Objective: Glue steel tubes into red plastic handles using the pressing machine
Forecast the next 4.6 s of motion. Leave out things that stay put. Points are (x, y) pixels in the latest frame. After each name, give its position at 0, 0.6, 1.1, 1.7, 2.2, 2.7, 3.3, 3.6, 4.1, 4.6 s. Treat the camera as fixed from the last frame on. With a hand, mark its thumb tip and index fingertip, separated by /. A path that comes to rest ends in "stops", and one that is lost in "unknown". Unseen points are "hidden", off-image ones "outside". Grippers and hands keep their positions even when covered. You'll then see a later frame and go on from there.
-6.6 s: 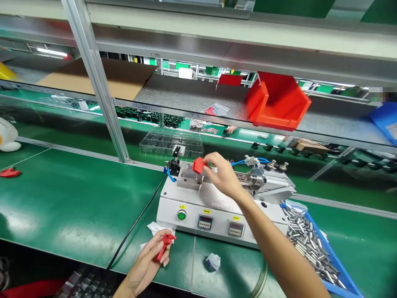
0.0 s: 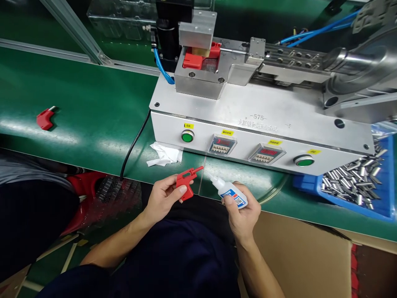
red plastic handle: (196, 60) (196, 60) (196, 60) (196, 60) (196, 60) (196, 60) (196, 60) (196, 60) (203, 41) (300, 108)
red plastic handle: (185, 183) (186, 185) (186, 185) (183, 184) (182, 178) (191, 176) (191, 172) (194, 172) (189, 170) (213, 47)
short steel tube: (230, 50) (230, 50) (230, 50) (230, 50) (230, 50) (230, 50) (230, 50) (230, 50) (270, 73) (331, 106)
short steel tube: hidden hidden hidden hidden hidden outside (250, 32) (249, 33) hidden hidden
left hand: (188, 184)/(192, 179) (189, 187)/(194, 183) (188, 188)/(193, 184) (186, 186)/(185, 179) (184, 178)/(183, 173) (194, 178)/(192, 175) (191, 172)/(192, 160) (192, 174)/(195, 162) (190, 171)/(192, 159) (207, 34)/(217, 36)
right hand: (223, 189)/(222, 192) (221, 191)/(224, 198) (221, 191)/(224, 198) (227, 195)/(228, 185) (341, 206)/(329, 196) (386, 168)/(391, 180) (246, 35)/(238, 39) (248, 40)/(237, 55) (223, 32)/(218, 37) (314, 106)/(303, 108)

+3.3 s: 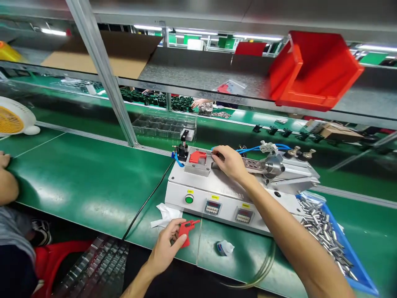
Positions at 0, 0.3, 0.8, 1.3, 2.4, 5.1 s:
red plastic handle: (197, 156) (197, 156) (195, 154) (234, 187) (280, 215) hidden
red plastic handle: (185, 231) (187, 231) (184, 227) (199, 155) (192, 159) (192, 159)
short steel tube: (209, 154) (209, 154) (225, 168) (249, 187) hidden hidden
left hand: (185, 231)/(185, 220) (186, 233)/(188, 222) (185, 228)/(186, 218) (196, 152)/(200, 151) (188, 197)/(191, 199) unknown
right hand: (212, 152)/(210, 153) (213, 155)/(210, 158) (203, 151)/(201, 152) (242, 186)/(239, 186) (274, 220)/(284, 212) outside

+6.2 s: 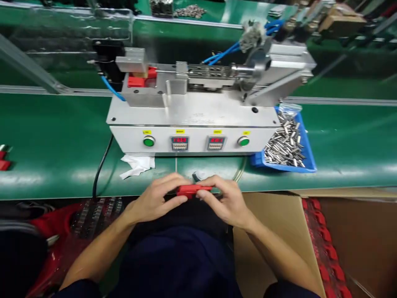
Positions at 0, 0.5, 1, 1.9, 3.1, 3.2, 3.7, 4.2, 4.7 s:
red plastic handle: (189, 190) (168, 173) (167, 174) (168, 174) (168, 175) (168, 174) (168, 174) (169, 174) (167, 177)
left hand: (182, 196)/(187, 185) (169, 175)/(171, 171) (169, 175)/(170, 171) (170, 177)/(171, 172) stops
right hand: (200, 188)/(197, 187) (195, 173)/(196, 167) (191, 176)/(192, 176) (192, 176)/(193, 178) (192, 177)/(193, 177) (192, 177)/(193, 177) (193, 176)/(193, 177) (192, 176)/(193, 177) (196, 175)/(198, 169)

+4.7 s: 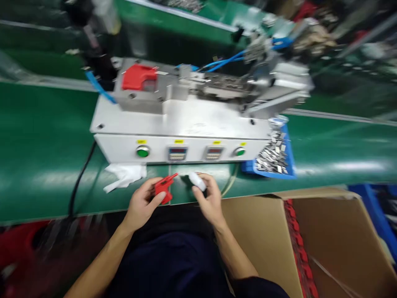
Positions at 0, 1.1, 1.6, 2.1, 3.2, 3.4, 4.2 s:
red plastic handle: (136, 77) (136, 77) (136, 77) (136, 77) (204, 119) (204, 120) (206, 123)
red plastic handle: (163, 188) (165, 183) (164, 177) (162, 177) (150, 68) (160, 60) (145, 76)
small white glue bottle: (197, 181) (208, 181) stops
short steel tube: hidden hidden (201, 49) (168, 58) hidden hidden (182, 71)
left hand: (166, 190)/(165, 181) (165, 186)/(163, 175) (167, 178)/(169, 170) (163, 179)/(168, 170) (140, 52)/(147, 59) (147, 62)/(151, 72) (149, 154)/(158, 151)
right hand: (194, 185)/(195, 178) (278, 134)/(276, 138) (207, 52)/(194, 59) (172, 62)/(170, 73) (215, 118)/(208, 113) (218, 124)/(208, 116) (255, 155)/(247, 149)

